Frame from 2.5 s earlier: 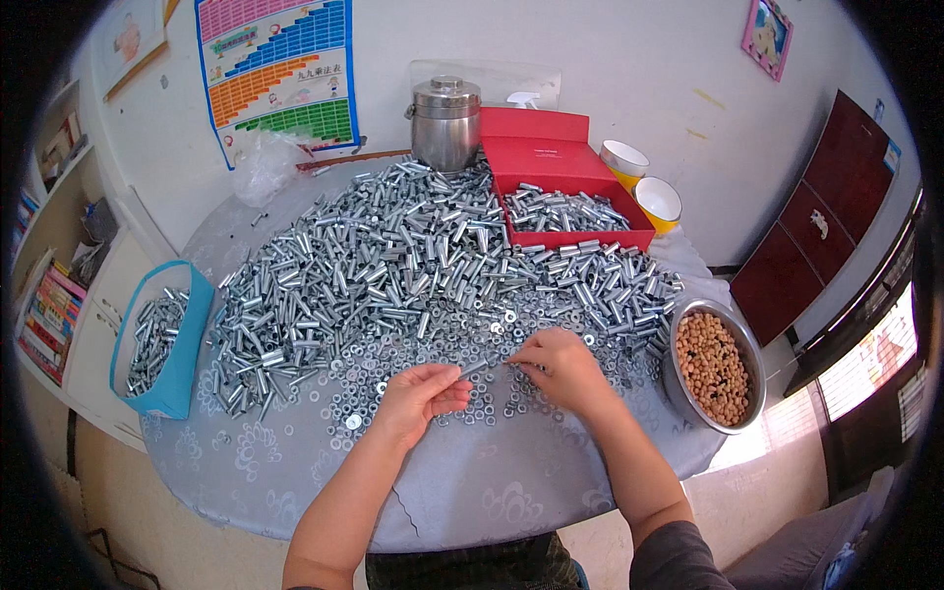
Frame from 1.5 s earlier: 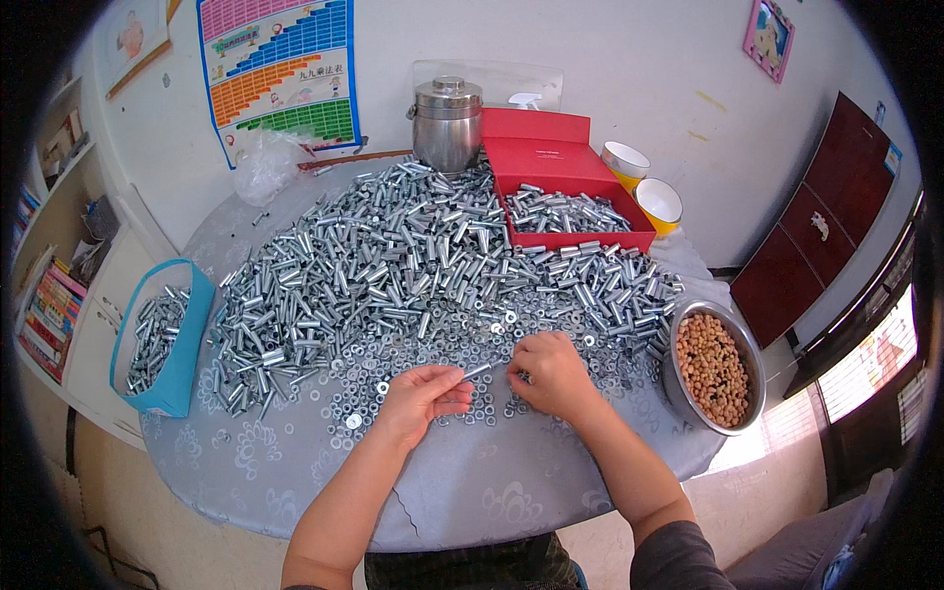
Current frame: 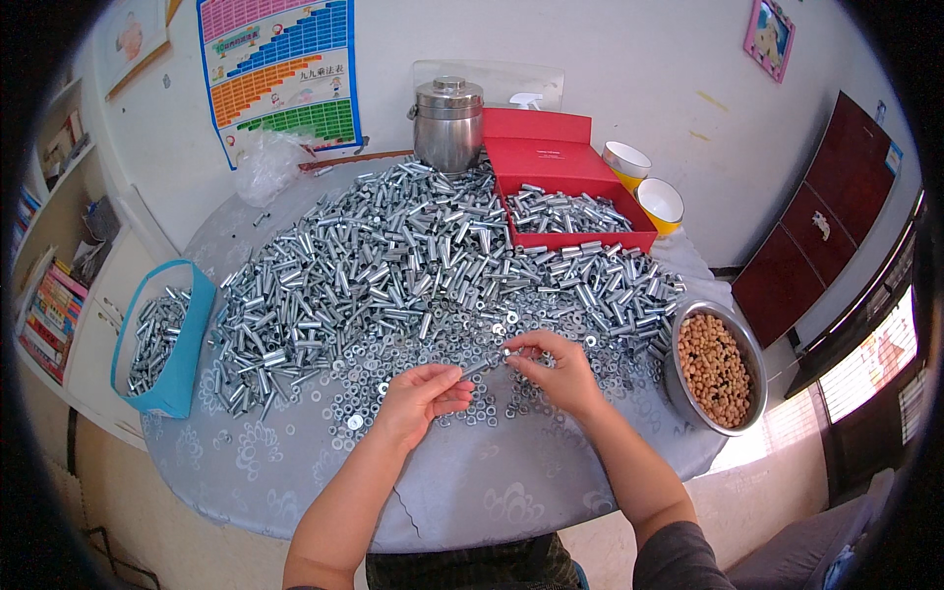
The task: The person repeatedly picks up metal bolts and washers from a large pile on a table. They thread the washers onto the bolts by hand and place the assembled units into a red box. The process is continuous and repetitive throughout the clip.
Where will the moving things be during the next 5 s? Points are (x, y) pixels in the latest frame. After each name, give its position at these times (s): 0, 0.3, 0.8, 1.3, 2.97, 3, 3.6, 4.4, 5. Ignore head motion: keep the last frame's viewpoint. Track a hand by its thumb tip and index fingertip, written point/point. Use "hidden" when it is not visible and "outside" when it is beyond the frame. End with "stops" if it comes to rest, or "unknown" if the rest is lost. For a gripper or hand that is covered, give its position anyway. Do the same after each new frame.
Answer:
silver sleeved bolt: hidden hidden hidden hidden hidden hidden (537, 279) (469, 362) (455, 358)
left hand: (454, 371)/(460, 373) (454, 371)/(461, 373) (453, 369)/(457, 370) (454, 368)/(458, 368) (439, 356)/(442, 342) (439, 356)/(443, 343) (440, 360)/(445, 347) (467, 374)/(462, 356) (442, 359)/(448, 356)
right hand: (512, 365)/(509, 350) (508, 370)/(506, 354) (519, 356)/(509, 369) (520, 355)/(503, 363) (577, 264)/(571, 252) (575, 275)/(568, 262) (539, 286)/(540, 277) (484, 370)/(483, 359) (508, 347)/(504, 329)

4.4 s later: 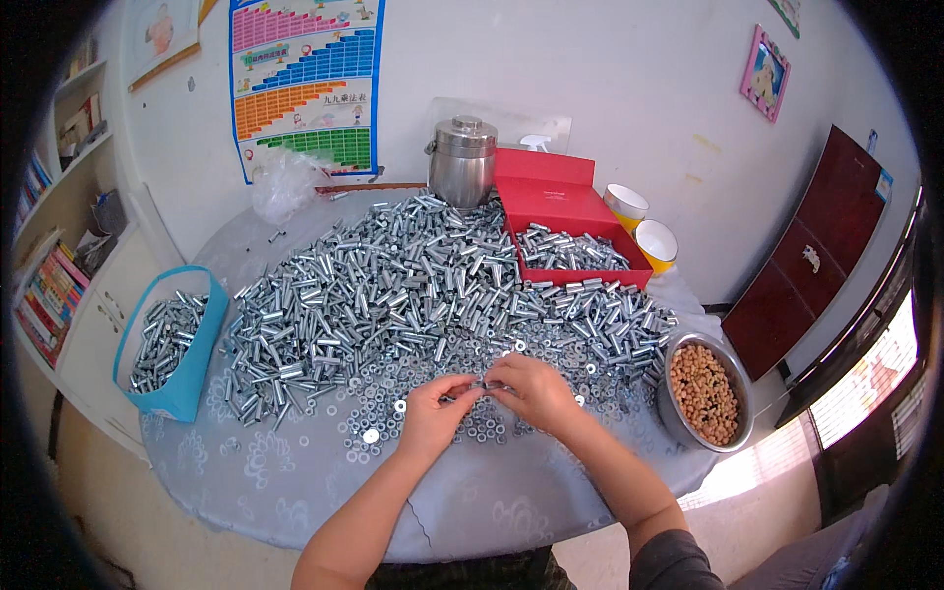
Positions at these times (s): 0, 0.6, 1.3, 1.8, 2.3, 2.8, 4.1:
silver sleeved bolt: (481, 383) (467, 380) (485, 387) (478, 384) (475, 382) (474, 382) (464, 374)
left hand: (479, 394)/(474, 378) (456, 380)/(460, 378) (466, 385)/(473, 386) (464, 385)/(473, 384) (461, 384)/(468, 382) (460, 383)/(467, 383) (448, 377)/(456, 380)
right hand: (495, 391)/(494, 381) (518, 370)/(514, 354) (500, 394)/(495, 376) (521, 370)/(522, 350) (534, 384)/(530, 376) (520, 382)/(522, 378) (498, 428)/(499, 415)

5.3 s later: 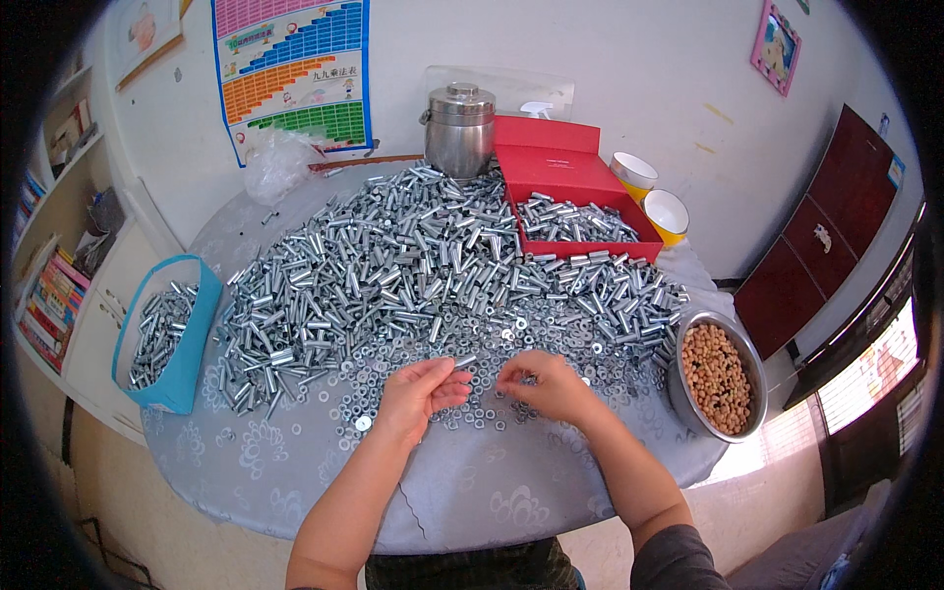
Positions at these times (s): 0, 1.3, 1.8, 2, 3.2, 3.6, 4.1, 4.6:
silver sleeved bolt: (463, 361) (469, 366) (476, 371) (476, 373) (470, 362) (483, 366) (602, 235) hidden
left hand: (446, 362)/(456, 365) (452, 366)/(461, 372) (457, 370)/(465, 377) (459, 370)/(466, 377) (451, 363)/(458, 366) (462, 366)/(469, 366) (443, 348)/(456, 344) (439, 351)/(452, 348)
right hand: (503, 392)/(504, 383) (506, 381)/(508, 368) (505, 378)/(502, 360) (505, 376)/(505, 362) (521, 379)/(502, 368) (500, 372)/(490, 352) (608, 239)/(601, 237) (587, 310)/(591, 303)

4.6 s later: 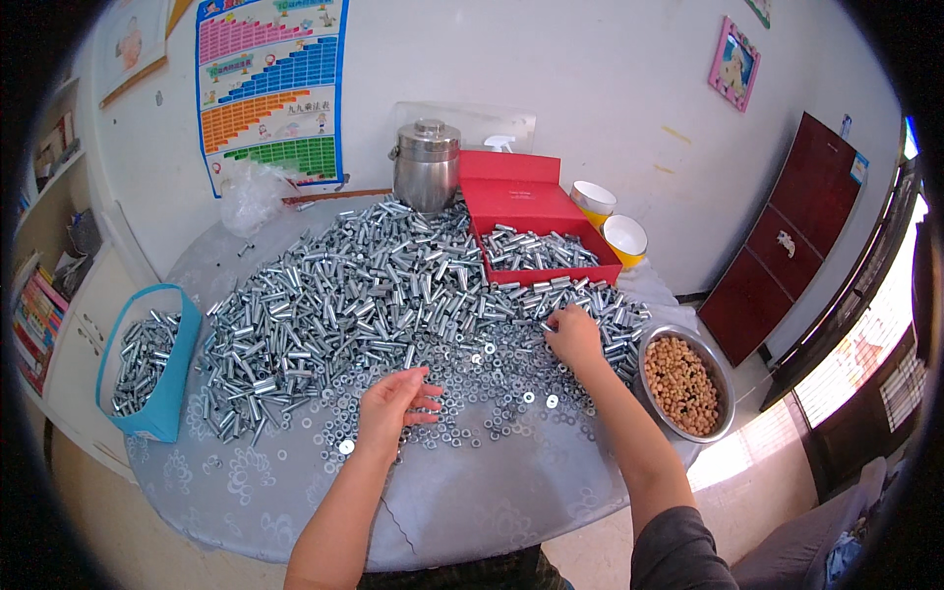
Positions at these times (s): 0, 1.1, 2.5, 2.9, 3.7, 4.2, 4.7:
silver sleeved bolt: (547, 326) (478, 363) (456, 390) (429, 375) (437, 382) (459, 401) (449, 391)
left hand: (415, 376)/(426, 373) (457, 401)/(461, 389) (444, 394)/(456, 400) (415, 380)/(423, 382) (422, 384)/(428, 387) (442, 398)/(448, 403) (434, 391)/(440, 400)
right hand: (552, 333)/(556, 325) (481, 364)/(489, 354) (461, 399)/(452, 388) (491, 389)/(489, 383) (517, 419)/(521, 411) (485, 389)/(483, 384) (471, 403)/(470, 395)

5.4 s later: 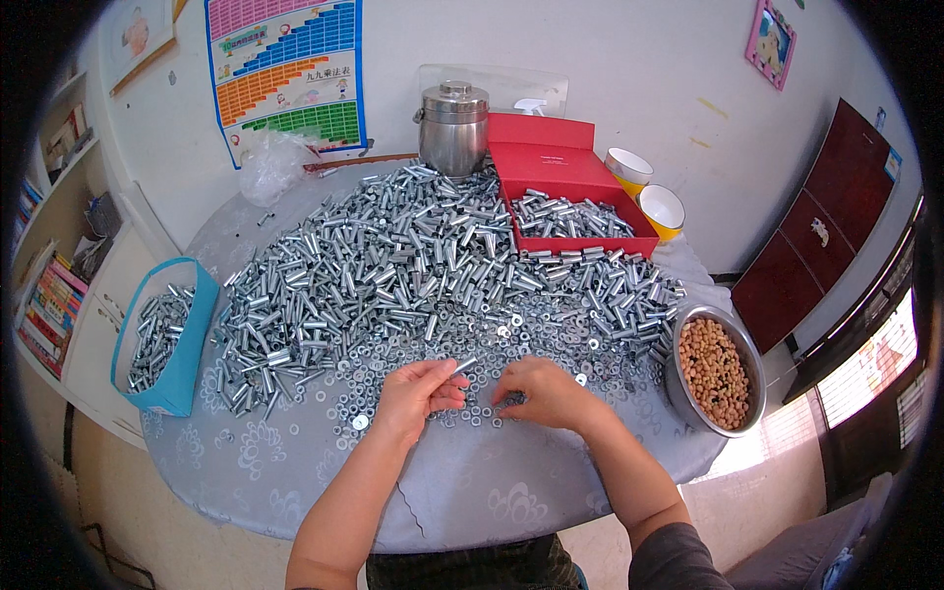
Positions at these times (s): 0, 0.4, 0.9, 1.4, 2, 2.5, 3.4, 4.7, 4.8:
silver sleeved bolt: (465, 364) (468, 371) (475, 376) (467, 368) (474, 371) (473, 370) (480, 352) hidden hidden
silver metal sleeve: hidden hidden hidden hidden hidden hidden hidden (565, 324) (547, 331)
left hand: (448, 364)/(455, 371) (454, 367)/(460, 375) (458, 372)/(464, 380) (451, 365)/(457, 375) (455, 367)/(461, 378) (455, 367)/(462, 375) (457, 364)/(465, 363) (432, 353)/(436, 348) (429, 351)/(432, 344)
right hand: (506, 413)/(504, 403) (501, 381)/(504, 375) (501, 372)/(494, 363) (492, 420)/(496, 404) (504, 372)/(496, 356) (512, 353)/(502, 373) (501, 350)/(495, 342) (562, 331)/(567, 324) (546, 340)/(556, 337)

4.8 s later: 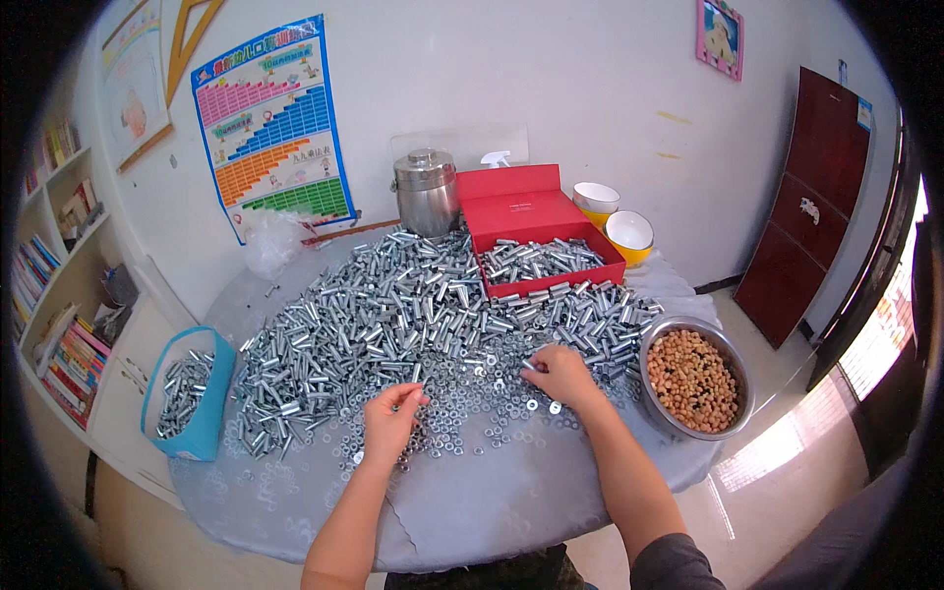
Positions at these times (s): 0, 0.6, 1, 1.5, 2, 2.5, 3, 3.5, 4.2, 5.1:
silver sleeved bolt: hidden hidden hidden (479, 368) (475, 394) (475, 391) (464, 389) (474, 400) (475, 400) (451, 385)
silver metal sleeve: (528, 366) (545, 344) (541, 347) (525, 349) (493, 377) hidden hidden hidden hidden hidden
left hand: (418, 392)/(421, 387) (519, 379)/(509, 367) (513, 373)/(502, 367) (470, 382)/(474, 382) (461, 405)/(469, 399) (461, 400)/(470, 389) (451, 398)/(459, 389) (461, 406)/(470, 399) (459, 405)/(472, 404) (439, 393)/(448, 389)
right hand: (527, 374)/(537, 370) (542, 349)/(549, 349) (539, 352)/(547, 351) (528, 352)/(524, 341) (501, 380)/(496, 369) (494, 387)/(490, 375) (540, 397)/(544, 388) (512, 382)/(510, 380) (488, 399)/(480, 390) (501, 400)/(499, 391)

